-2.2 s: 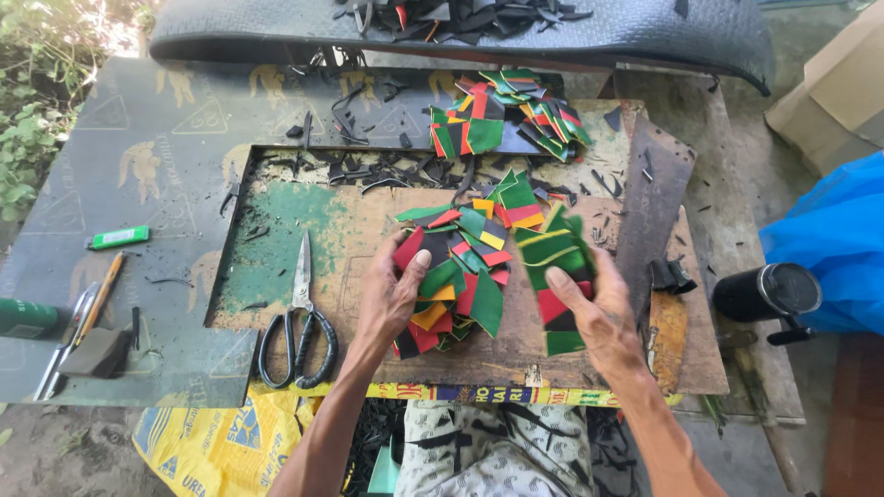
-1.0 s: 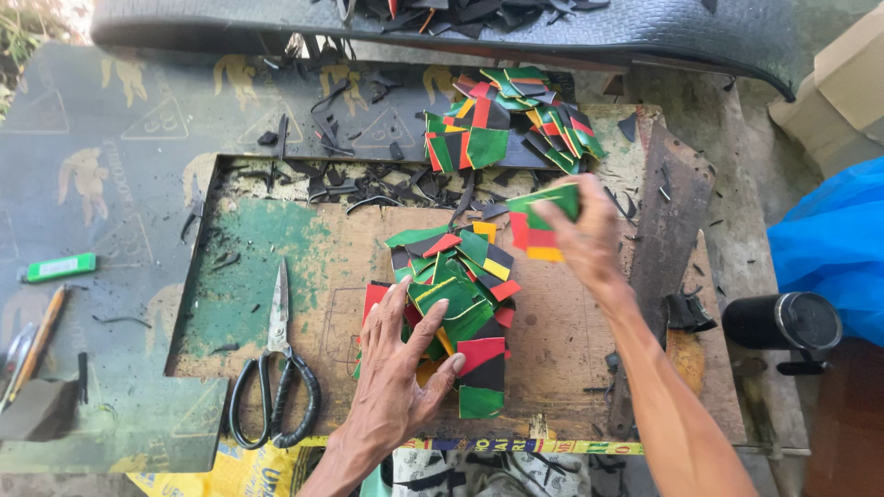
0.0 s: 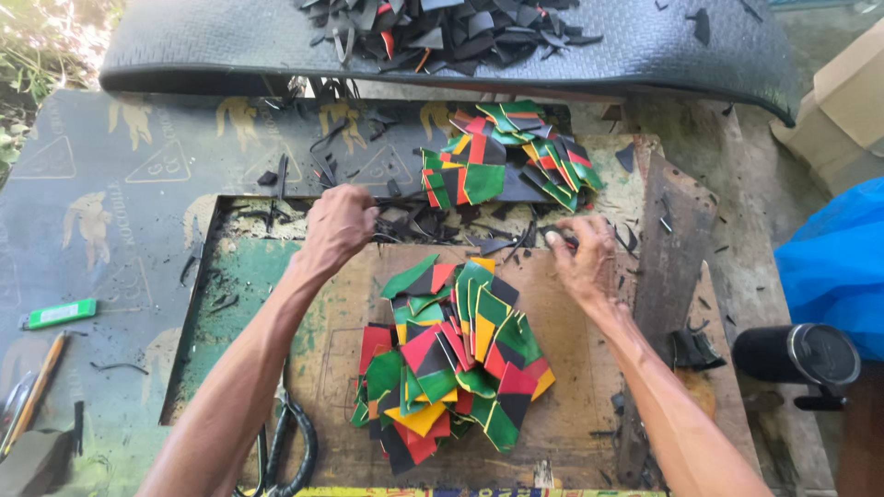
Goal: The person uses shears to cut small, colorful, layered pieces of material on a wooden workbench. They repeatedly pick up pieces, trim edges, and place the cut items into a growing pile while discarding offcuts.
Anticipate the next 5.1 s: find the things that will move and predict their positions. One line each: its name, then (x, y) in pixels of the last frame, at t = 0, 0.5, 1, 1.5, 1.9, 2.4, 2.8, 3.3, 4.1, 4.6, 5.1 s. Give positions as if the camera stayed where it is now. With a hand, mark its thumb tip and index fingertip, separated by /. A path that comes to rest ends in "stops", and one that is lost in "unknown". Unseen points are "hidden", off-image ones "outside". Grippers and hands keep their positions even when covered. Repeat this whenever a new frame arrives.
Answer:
bunch of black offcuts: (449, 229) (450, 228) (456, 231) (475, 234) (465, 229) (416, 203) (205, 324) (158, 401) stops
left hand: (371, 208)/(369, 205) (418, 228)/(411, 212) (427, 237)/(442, 225) (443, 232)/(434, 212) (461, 249)/(459, 216) (423, 220)/(425, 204) (209, 363)/(189, 320) (405, 257)/(377, 244) (428, 229)/(412, 220) (483, 249)/(479, 231) (464, 237)/(472, 223)
right hand: (549, 234)/(561, 222) (485, 231)/(488, 211) (487, 226)/(471, 210) (507, 253)/(513, 210) (465, 234)/(464, 219) (428, 214)/(428, 201) (516, 241)/(512, 227) (455, 249)/(458, 236) (521, 230)/(521, 211) (485, 235)/(486, 225) (481, 231)/(479, 221)

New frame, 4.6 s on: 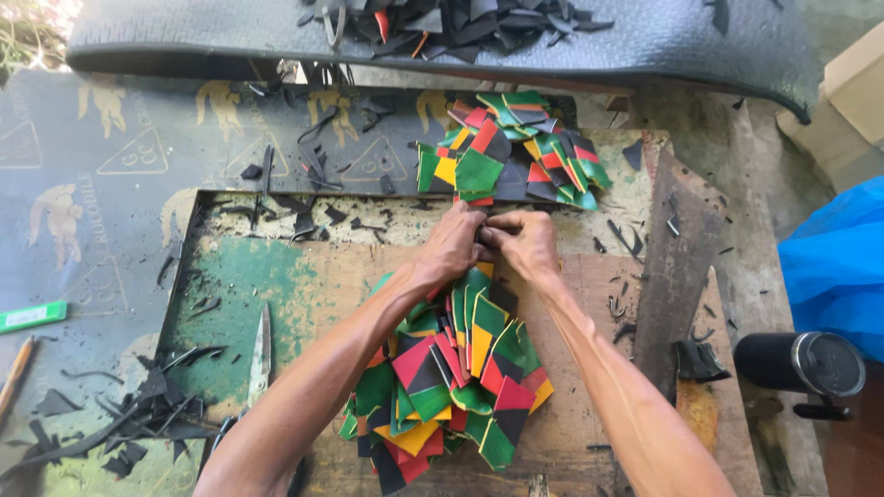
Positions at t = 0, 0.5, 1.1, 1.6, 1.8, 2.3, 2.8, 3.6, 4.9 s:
small handful of multicolored pieces: (460, 166) (460, 166) (460, 166) (461, 165) (480, 163) (471, 169) (462, 161) (475, 163) (531, 359)
left hand: (482, 248)/(478, 229) (463, 235)/(472, 221) (345, 211)/(340, 198) (436, 174)/(415, 151) (433, 176)/(421, 157) (426, 167)/(418, 152) (436, 171)/(430, 161) (429, 167)/(419, 143) (514, 326)/(515, 302)
right hand: (485, 233)/(486, 222) (481, 229)/(479, 218) (529, 220)/(532, 202) (483, 165)/(499, 152) (518, 149)/(527, 140) (474, 193)/(490, 168) (471, 164)/(481, 136) (480, 180)/(481, 142) (569, 357)/(571, 315)

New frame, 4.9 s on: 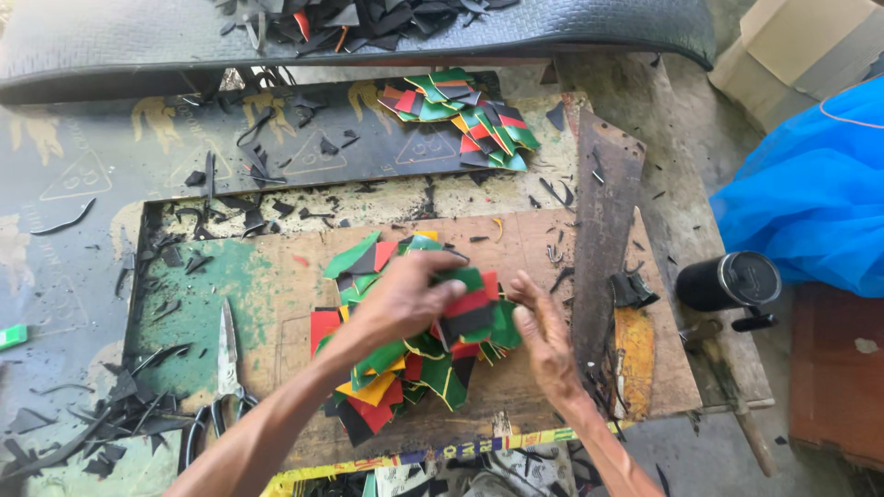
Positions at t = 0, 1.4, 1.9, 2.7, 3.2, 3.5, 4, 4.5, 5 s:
large pile of multicolored layered pieces: (401, 338) (362, 330) (384, 324) stops
stack of multicolored layered pieces: (467, 119) (467, 119) (467, 119) (456, 122) (464, 135) (456, 128) (423, 123) (440, 146) (436, 135)
left hand: (461, 286)/(462, 264) (287, 366)/(247, 319) (393, 139)/(375, 124) (436, 98)/(385, 91) (444, 129)/(396, 93) (433, 120)/(368, 67) (377, 103)/(338, 20) (401, 126)/(395, 101) (393, 147)/(386, 127)
right hand: (518, 308)/(519, 272) (413, 367)/(429, 306) (528, 167)/(545, 142) (452, 137)/(446, 112) (482, 174)/(505, 121) (473, 173)/(492, 124) (467, 203)/(494, 147) (484, 213)/(491, 169) (460, 160)/(478, 118)

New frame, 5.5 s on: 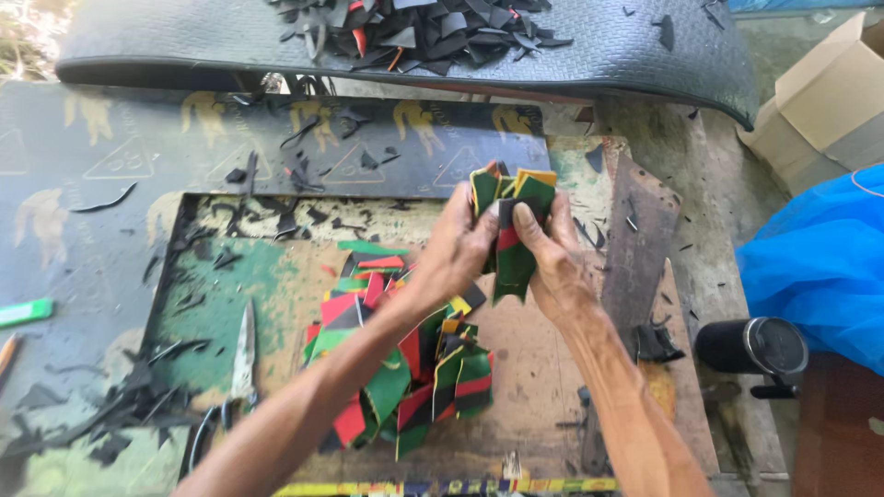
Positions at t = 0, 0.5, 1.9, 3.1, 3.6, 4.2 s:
stack of multicolored layered pieces: (510, 221) (491, 362) (458, 367) stops
black triangular scrap: (595, 159) (595, 159) (595, 159) (589, 149) (573, 199) hidden
left hand: (498, 205)/(498, 172) (306, 379)/(291, 352) (533, 419)/(543, 384) (518, 432)/(529, 413) (532, 438)/(538, 424) (252, 447)/(217, 417)
right hand: (525, 212)/(528, 187) (482, 351)/(519, 298) (663, 370)/(661, 358) (590, 162)/(593, 144) (581, 212)/(580, 198) (473, 330)/(471, 286)

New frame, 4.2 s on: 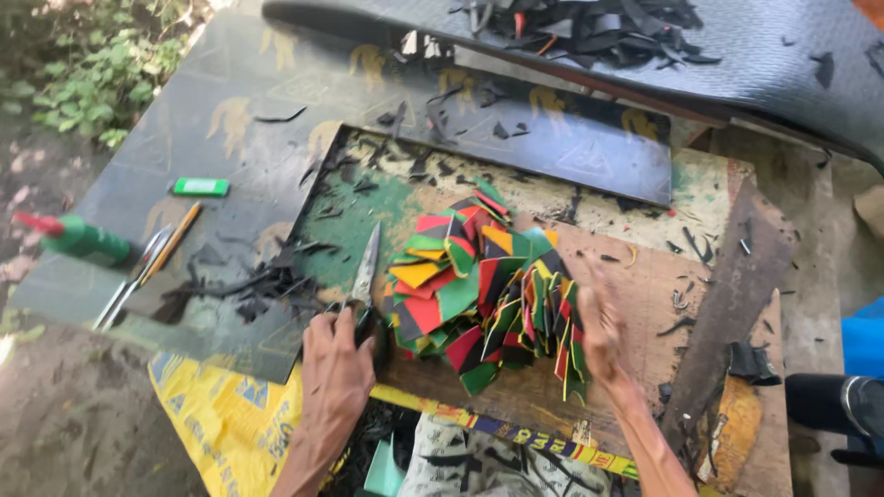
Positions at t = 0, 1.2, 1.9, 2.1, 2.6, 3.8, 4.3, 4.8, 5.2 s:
black-handled metal shears: (359, 301) (338, 252) (504, 372) (582, 390) (640, 342) (646, 334) stops
large pile of multicolored layered pieces: (481, 290) (476, 295) (449, 263) stops
left hand: (371, 337)/(353, 303) (330, 299)/(322, 271) (494, 444)/(479, 417) (560, 462)/(553, 438) (539, 364)/(576, 320) (541, 247)/(559, 241) (552, 208)/(571, 206) (495, 170)/(479, 160) (491, 163)/(479, 145)
right hand: (582, 293)/(586, 258) (465, 384)/(540, 309) (503, 430)/(501, 397) (584, 448)/(548, 417) (638, 378)/(655, 370) (562, 315)/(578, 317) (566, 311)/(572, 309) (501, 350)/(502, 348) (504, 351)/(506, 349)

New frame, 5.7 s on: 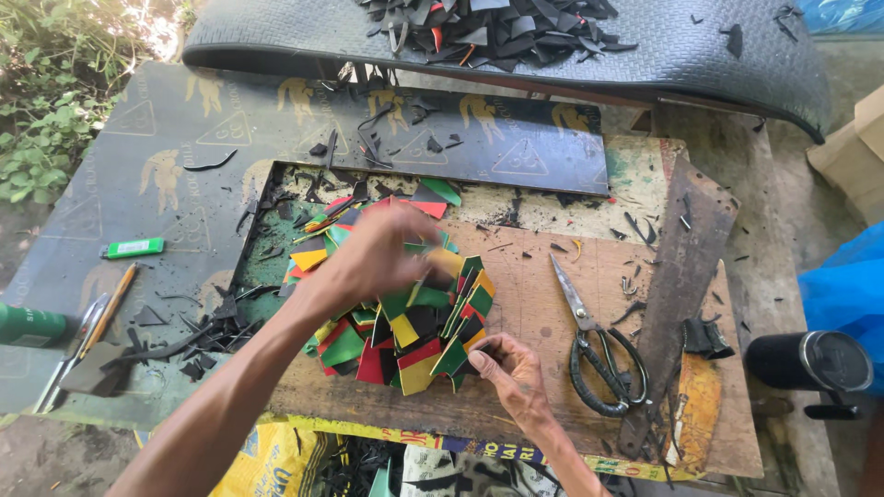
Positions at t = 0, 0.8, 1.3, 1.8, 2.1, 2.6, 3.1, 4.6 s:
large pile of multicolored layered pieces: (394, 293) (394, 293) (394, 293) (384, 293) (355, 262) stops
curved green, black and red piece: hidden hidden hidden (386, 338) (340, 296) (401, 350) (450, 353) (493, 311)
left hand: (433, 267)/(434, 254) (452, 210)/(438, 197) (472, 182)/(470, 174) (424, 385)/(376, 340) (360, 339)/(326, 295) (439, 386)/(395, 342) (461, 388)/(446, 348) (491, 328)/(483, 300)
right hand: (473, 357)/(473, 353) (471, 359)/(471, 354) (478, 355)/(478, 353) (467, 361)/(468, 354) (396, 330)/(400, 321) (522, 299)/(521, 287) (615, 193)/(630, 176) (616, 380)/(630, 353)

